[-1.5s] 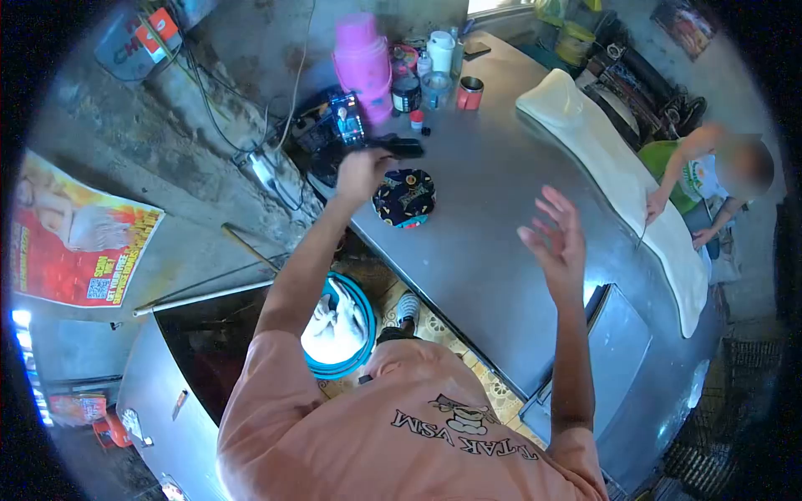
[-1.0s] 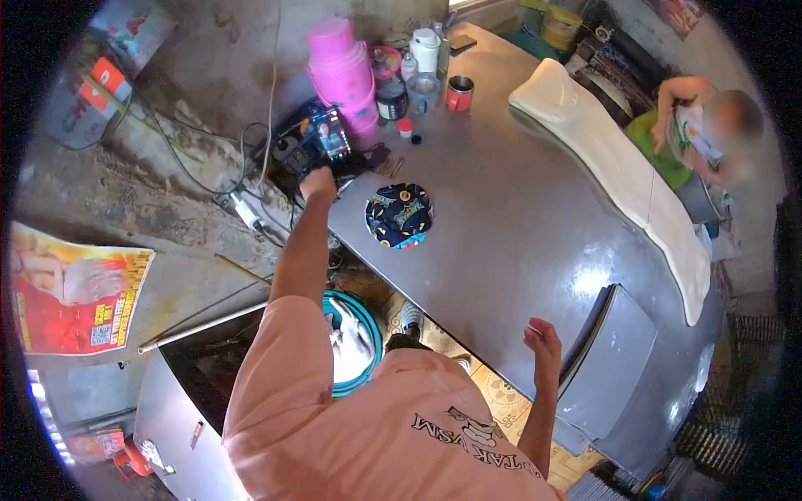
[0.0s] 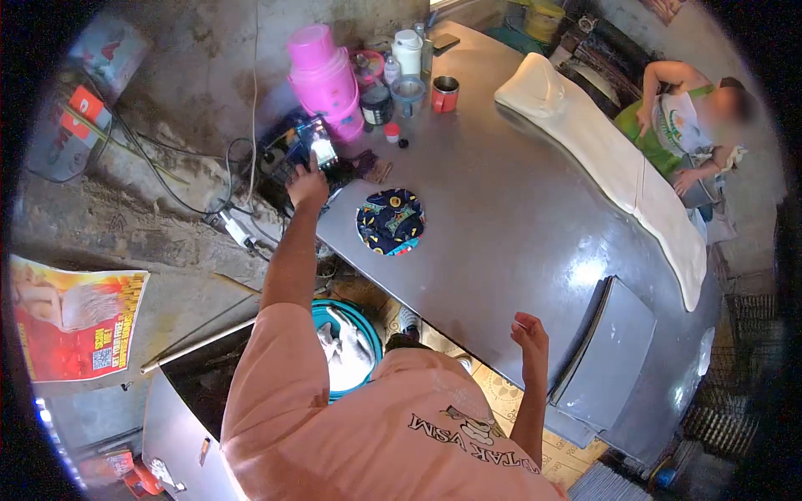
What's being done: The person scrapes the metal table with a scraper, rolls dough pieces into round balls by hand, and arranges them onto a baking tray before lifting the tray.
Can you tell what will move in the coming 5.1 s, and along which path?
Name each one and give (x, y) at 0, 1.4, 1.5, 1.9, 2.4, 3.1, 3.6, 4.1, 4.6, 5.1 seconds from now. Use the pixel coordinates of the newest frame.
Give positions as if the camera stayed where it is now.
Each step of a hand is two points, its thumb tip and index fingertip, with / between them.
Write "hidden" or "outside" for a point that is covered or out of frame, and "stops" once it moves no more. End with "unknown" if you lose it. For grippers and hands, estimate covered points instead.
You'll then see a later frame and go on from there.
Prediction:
left hand: (323, 175)/(313, 151) (324, 175)/(312, 150) (324, 175)/(311, 150) (345, 177)/(335, 150) (403, 194)/(401, 185) (472, 322)/(464, 318) (494, 371)/(501, 362) (502, 380)/(511, 370) (505, 383)/(498, 379) (497, 378)/(491, 374)
right hand: (517, 326)/(521, 316) (511, 329)/(511, 320) (510, 330)/(511, 321) (507, 334)/(508, 325) (508, 341)/(509, 330) (515, 338)/(522, 320) (491, 380)/(493, 360) (499, 380)/(504, 359) (501, 382)/(507, 363) (501, 387)/(508, 370)

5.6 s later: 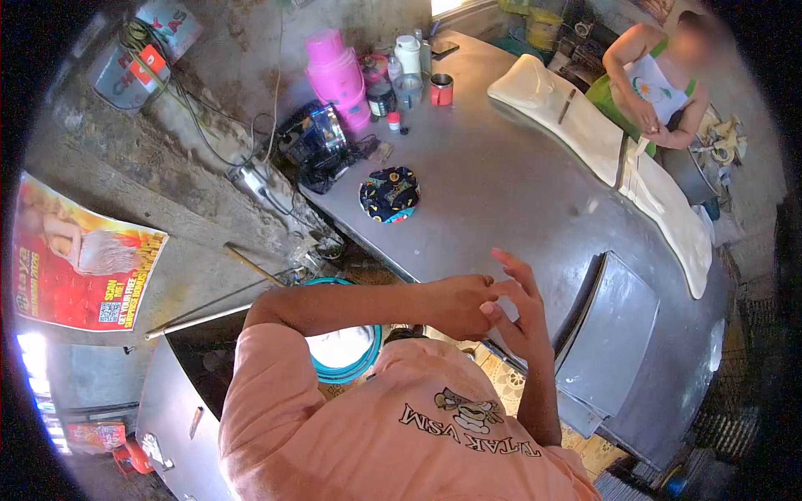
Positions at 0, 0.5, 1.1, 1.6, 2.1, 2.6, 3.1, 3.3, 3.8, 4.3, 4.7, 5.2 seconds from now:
left hand: (486, 328)/(495, 323) (481, 334)/(492, 324) (484, 332)/(496, 322) (477, 336)/(489, 325) (485, 336)/(483, 325) (482, 345)/(466, 338) (487, 352)/(471, 350) (473, 313)/(466, 298) (353, 147)/(335, 137) (346, 123)/(327, 114) (493, 245)/(491, 223) (589, 237)/(590, 221)
right hand: (484, 309)/(489, 291) (487, 305)/(492, 291) (490, 304)/(492, 290) (491, 304)/(494, 291) (500, 304)/(499, 291) (572, 291)/(575, 281) (588, 297)/(592, 290) (590, 299)/(594, 292) (523, 315)/(540, 304) (529, 302)/(546, 292) (548, 258)/(565, 249) (522, 297)/(539, 280)

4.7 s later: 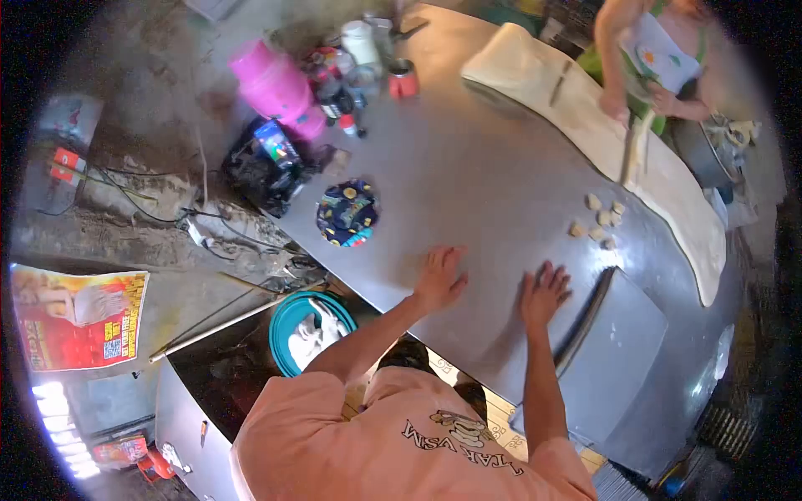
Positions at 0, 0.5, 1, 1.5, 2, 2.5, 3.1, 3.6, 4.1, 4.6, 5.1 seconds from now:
dough piece: (576, 230) (576, 230) (416, 227) (300, 161) (408, 271) (464, 276) (449, 253) (441, 264) (431, 296) (437, 317) (446, 298)
dough piece: (597, 234) (597, 234) (598, 230) (560, 277) (549, 303) (528, 291) (547, 295) (538, 311) (531, 335) (520, 347) (516, 330)
left hand: (462, 268)/(458, 243) (583, 249)/(585, 230) (423, 216)/(411, 198) (302, 146)/(284, 150) (423, 261)/(418, 246) (478, 280)/(484, 269) (464, 259)/(467, 249) (455, 266)/(460, 250) (447, 295)/(450, 279) (450, 315)/(451, 301) (462, 307)/(460, 293)
right hand: (532, 276)/(553, 264) (497, 324)/(518, 304) (580, 229)/(594, 218) (565, 276)/(567, 268) (544, 293)/(551, 291) (523, 277)/(526, 275) (530, 289)/(532, 287) (525, 308)/(527, 300) (517, 322)/(520, 320) (509, 332)/(513, 330) (508, 328)/(514, 325)

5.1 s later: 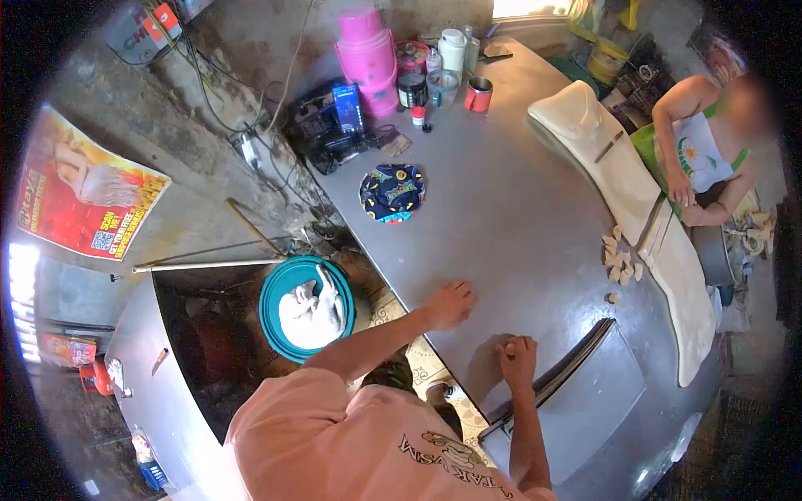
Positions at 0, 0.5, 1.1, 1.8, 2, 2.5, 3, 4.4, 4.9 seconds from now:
metal baking tray: (576, 403) (576, 403) (576, 403) (576, 403) (576, 403) (574, 398) (561, 399) (577, 406) (580, 411)
dough piece: (456, 301) (507, 325) (549, 372) (516, 321) (589, 351) (616, 370) stops
dough piece: (511, 349) (562, 386) (593, 412) (587, 391) (611, 394) (617, 386) stops
left hand: (469, 312)/(472, 299) (511, 332)/(513, 321) (559, 374)/(556, 366) (517, 329)/(521, 319) (589, 358)/(592, 350) (604, 402)/(618, 387) (488, 455)/(494, 448) (573, 391)/(551, 394) (498, 367)/(513, 347)
right hand: (506, 344)/(513, 343) (567, 386)/(573, 377) (594, 415)/(604, 402) (589, 394)/(594, 388) (611, 397)/(618, 394) (633, 364)/(635, 360) (635, 349)/(630, 354) (577, 455)/(571, 457) (599, 451)/(600, 444)

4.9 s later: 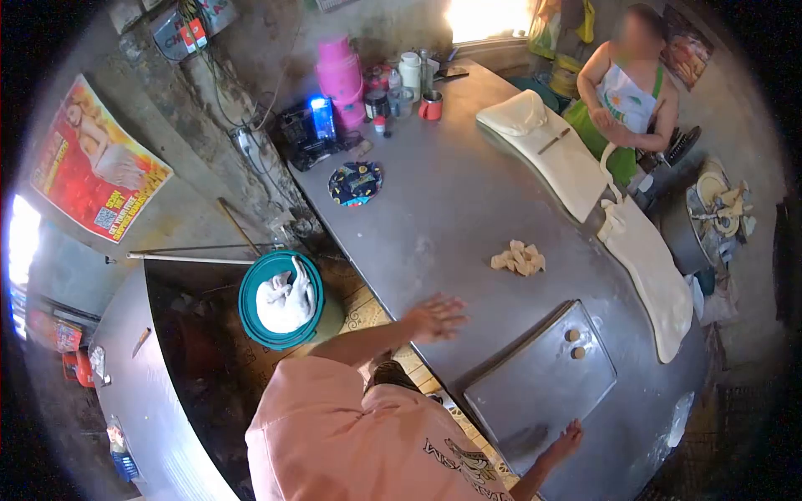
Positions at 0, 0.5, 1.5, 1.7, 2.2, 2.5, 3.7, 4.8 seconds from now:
dough piece: hidden hidden (507, 256) (476, 260) (446, 269) (462, 260) (435, 288) (552, 339)
dough piece: hidden hidden hidden hidden (526, 278) (496, 301) (466, 327) (558, 357)
left hand: (453, 334)/(466, 315) (385, 281)/(391, 262) (511, 262)/(514, 249) (481, 259)/(484, 253) (454, 274)/(459, 266) (472, 266)/(479, 259) (448, 290)/(452, 285) (545, 344)/(551, 338)
right hand: (577, 425)/(577, 421) (420, 303)/(435, 286) (490, 327)/(494, 322) (523, 309)/(526, 305) (524, 282)/(529, 281) (495, 285)/(502, 286) (467, 318)/(470, 317) (556, 363)/(565, 359)

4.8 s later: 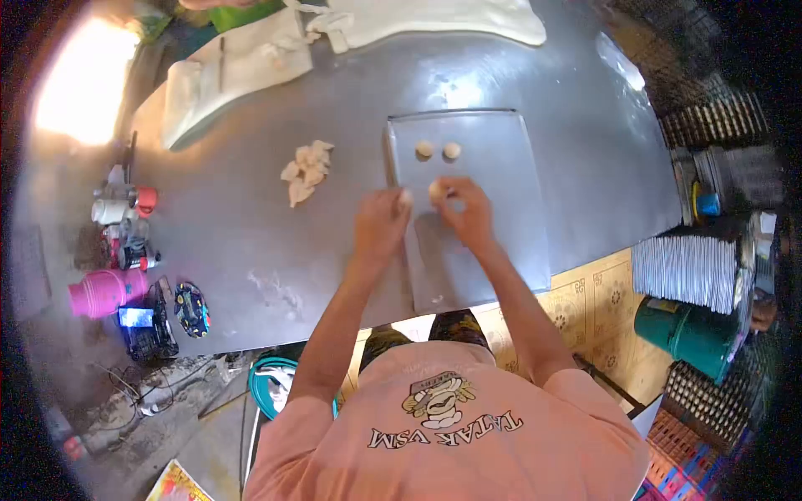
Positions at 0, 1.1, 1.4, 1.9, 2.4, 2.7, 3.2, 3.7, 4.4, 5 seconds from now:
dough piece: (403, 197) (432, 161) (430, 167) stops
dough piece: (436, 190) (448, 160) (454, 163) stops
dough piece: hidden hidden hidden (283, 237) (275, 261) (279, 274) (307, 265) (295, 260) (311, 312) (294, 267)
dough piece: hidden hidden hidden (300, 200) (350, 231) (376, 235) (344, 246) (324, 245) (368, 275) (363, 248)
left hand: (406, 206)/(404, 194) (437, 170)/(432, 160) (363, 172)/(349, 164) (288, 234)/(286, 234) (280, 248)/(270, 238) (286, 259)/(277, 251) (315, 256)/(308, 244) (307, 252)/(306, 247) (315, 300)/(310, 290) (309, 269)/(307, 261)
right hand: (440, 200)/(441, 187) (459, 171)/(455, 158) (459, 175)/(458, 161) (303, 201)/(298, 191) (339, 223)/(344, 218) (356, 227)/(361, 221) (332, 247)/(331, 241) (315, 245)/(311, 242) (354, 269)/(352, 263) (371, 254)/(367, 243)

